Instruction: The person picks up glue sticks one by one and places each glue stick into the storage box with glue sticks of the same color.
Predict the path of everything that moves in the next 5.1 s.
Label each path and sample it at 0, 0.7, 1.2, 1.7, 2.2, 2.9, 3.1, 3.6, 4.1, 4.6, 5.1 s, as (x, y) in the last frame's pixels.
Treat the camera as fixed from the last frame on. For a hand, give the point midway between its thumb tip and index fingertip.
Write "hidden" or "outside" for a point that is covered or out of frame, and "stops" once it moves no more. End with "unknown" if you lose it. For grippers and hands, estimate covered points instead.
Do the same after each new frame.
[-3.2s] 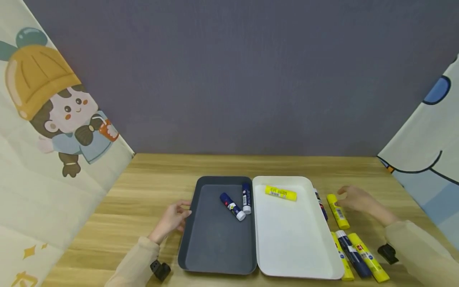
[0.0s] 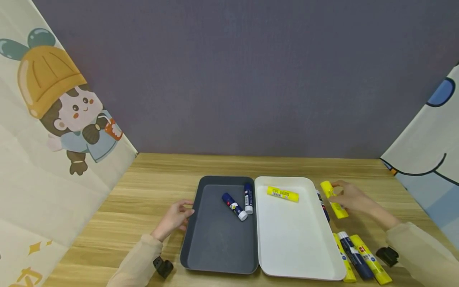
yellow glue stick: (334, 199) (321, 199) (310, 198) (301, 198) (292, 199) (280, 204) (278, 206) stops
right hand: (334, 194) (319, 193) (307, 192) (299, 192) (288, 195) (277, 201) (275, 203) (274, 205) (274, 206) (277, 203) (284, 201)

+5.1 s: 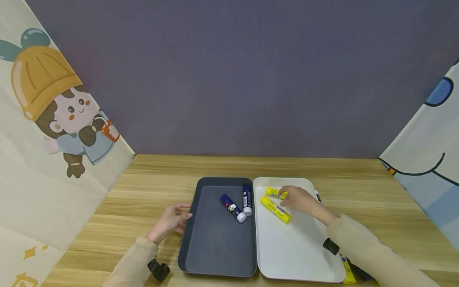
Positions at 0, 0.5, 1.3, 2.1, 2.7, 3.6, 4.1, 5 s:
right hand: (283, 202) (297, 201) (323, 209) (349, 221) (360, 234) (362, 247) (364, 249) (367, 251)

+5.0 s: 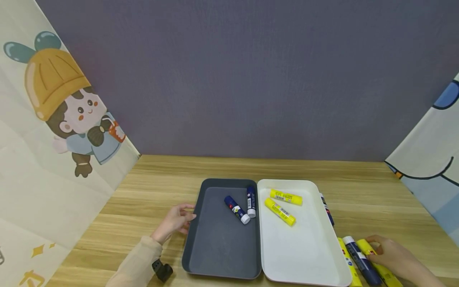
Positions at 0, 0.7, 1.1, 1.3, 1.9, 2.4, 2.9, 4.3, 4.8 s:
yellow glue stick with red logo: (379, 264) (380, 261) (380, 257) (381, 254) (375, 242) (360, 229) (344, 218) (293, 212) (281, 215)
right hand: (374, 256) (375, 252) (374, 247) (374, 244) (369, 230) (355, 217) (338, 206) (287, 204) (277, 207)

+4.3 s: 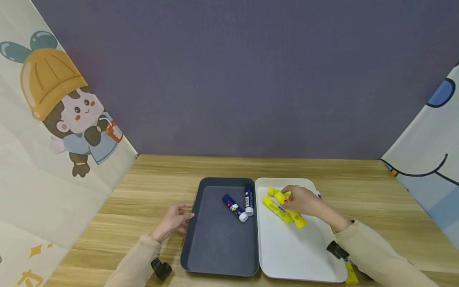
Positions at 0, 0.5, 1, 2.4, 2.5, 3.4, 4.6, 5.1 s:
yellow glue stick with red logo: (290, 210) (279, 213) (274, 215) (278, 213) stops
right hand: (285, 202) (275, 205) (270, 208) (272, 205) (272, 205) (281, 200) (313, 196) (331, 202)

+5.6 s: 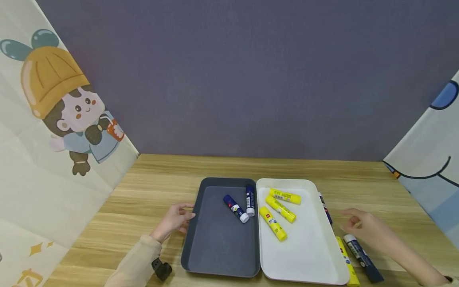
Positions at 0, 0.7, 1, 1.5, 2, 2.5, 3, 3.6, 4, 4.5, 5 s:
large blue glue stick: (363, 258) (363, 258) (363, 258) (370, 262) (367, 263) (366, 263) (369, 263) (372, 258) (370, 253) (362, 243) (349, 235)
right hand: (345, 221) (356, 238) (357, 243) (358, 248) (357, 250) (358, 250) (360, 250) (363, 243) (362, 235) (355, 224) (343, 216)

